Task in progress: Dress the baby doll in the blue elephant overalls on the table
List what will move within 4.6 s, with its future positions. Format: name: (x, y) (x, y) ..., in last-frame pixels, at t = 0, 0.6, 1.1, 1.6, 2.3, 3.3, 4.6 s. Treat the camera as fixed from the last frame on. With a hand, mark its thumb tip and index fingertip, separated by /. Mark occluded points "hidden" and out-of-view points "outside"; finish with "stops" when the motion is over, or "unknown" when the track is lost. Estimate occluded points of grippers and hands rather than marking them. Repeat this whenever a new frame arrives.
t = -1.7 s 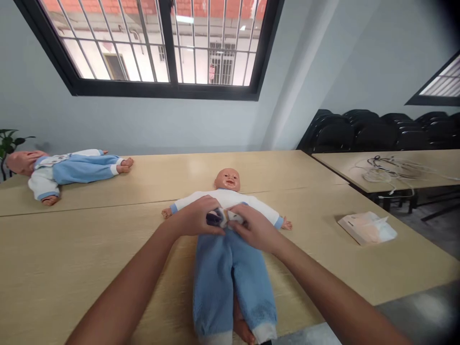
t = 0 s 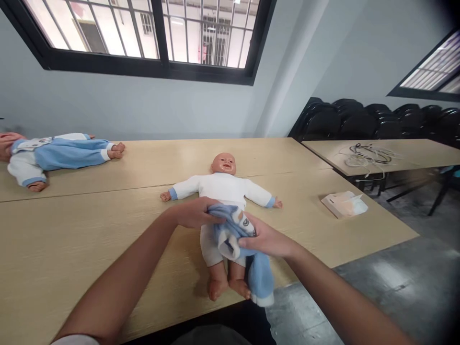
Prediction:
baby doll in white top: (224, 195) (224, 195) (224, 205) (224, 197) (224, 195) (227, 197) (226, 192)
blue elephant overalls: (241, 240) (249, 271) (254, 283) (241, 281) (218, 285) (207, 278) (226, 216)
left hand: (230, 223)/(228, 222) (226, 289)/(235, 276) (241, 308)/(244, 303) (217, 324)/(228, 304) (184, 261)/(177, 264) (192, 246)/(183, 239) (200, 275)/(187, 246)
right hand: (235, 241)/(225, 216) (232, 210)/(225, 227) (204, 244)/(216, 240) (210, 209)/(210, 209) (208, 229)/(209, 219) (206, 224)/(200, 223) (215, 265)/(213, 269)

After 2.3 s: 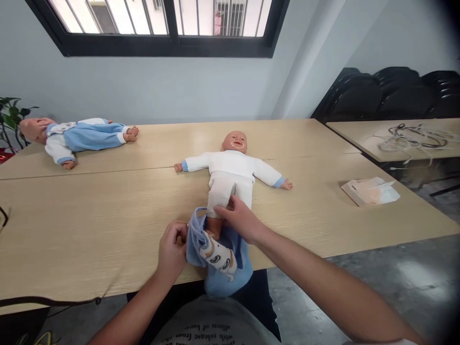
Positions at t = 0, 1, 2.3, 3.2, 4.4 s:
blue elephant overalls: (221, 257) (211, 249) (232, 195) (232, 200) (246, 199)
left hand: (191, 233)/(185, 235) (199, 221)/(191, 215) (205, 246)/(195, 221) (194, 241)/(197, 241) (248, 185)/(247, 184)
right hand: (213, 206)/(215, 198) (211, 201)/(207, 201) (219, 239)/(217, 242) (217, 250)/(218, 255) (264, 193)/(250, 187)

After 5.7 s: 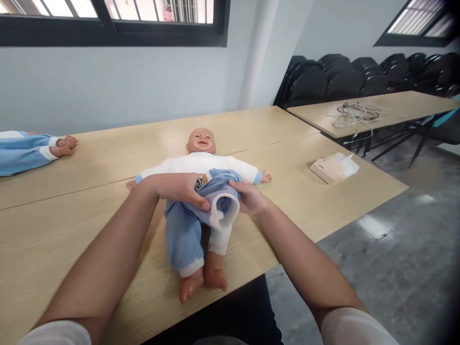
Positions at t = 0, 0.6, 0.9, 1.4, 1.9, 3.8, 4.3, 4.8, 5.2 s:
baby doll in white top: (201, 169) (201, 169) (201, 169) (201, 169) (201, 179) hidden (199, 188) (200, 195) (208, 198)
blue elephant overalls: (201, 213) (202, 211) (204, 222) (219, 237) (208, 252) (208, 249) (201, 238) (206, 246) (209, 210)
right hand: (228, 181)/(218, 181) (224, 201)/(216, 193) (231, 205)/(215, 196) (222, 225)/(223, 201) (227, 189)/(220, 194) unknown

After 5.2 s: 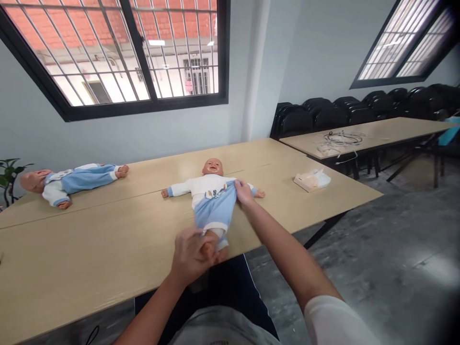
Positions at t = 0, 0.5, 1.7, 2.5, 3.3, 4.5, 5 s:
blue elephant overalls: (214, 208) (217, 208) (215, 211) (216, 212) (223, 204) (220, 207) (207, 209)
left hand: (213, 245)/(209, 237) (237, 254)/(241, 235) (189, 196)/(185, 195) (195, 205)/(196, 208) (209, 214)/(207, 216) (211, 219)/(206, 211) (184, 221)/(175, 207)
right hand: (234, 179)/(231, 181) (238, 224)/(239, 213) (245, 251)/(244, 242) (221, 257)/(226, 241) (259, 207)/(258, 204) (200, 272)/(204, 267) (222, 210)/(218, 204)

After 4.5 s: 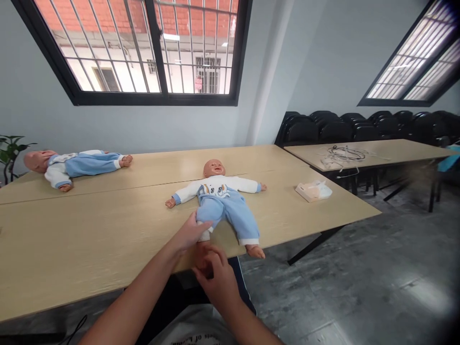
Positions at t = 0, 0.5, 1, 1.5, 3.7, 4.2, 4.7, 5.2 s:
baby doll in white top: (217, 193) (211, 193) (206, 194) (205, 199) (210, 194) stops
blue elephant overalls: (223, 207) (209, 208) (198, 210) (194, 216) hidden hidden hidden (214, 206)
left hand: (213, 218)/(208, 210) (186, 217)/(178, 203) (194, 253)/(181, 231) (165, 250)/(167, 238) (204, 255)/(203, 241) (214, 257)/(211, 243) (225, 260)/(225, 244) (234, 262)/(236, 246)
right hand: (198, 269)/(202, 265) (225, 211)/(221, 205) (214, 211)/(211, 207) (221, 217)/(219, 217) unknown

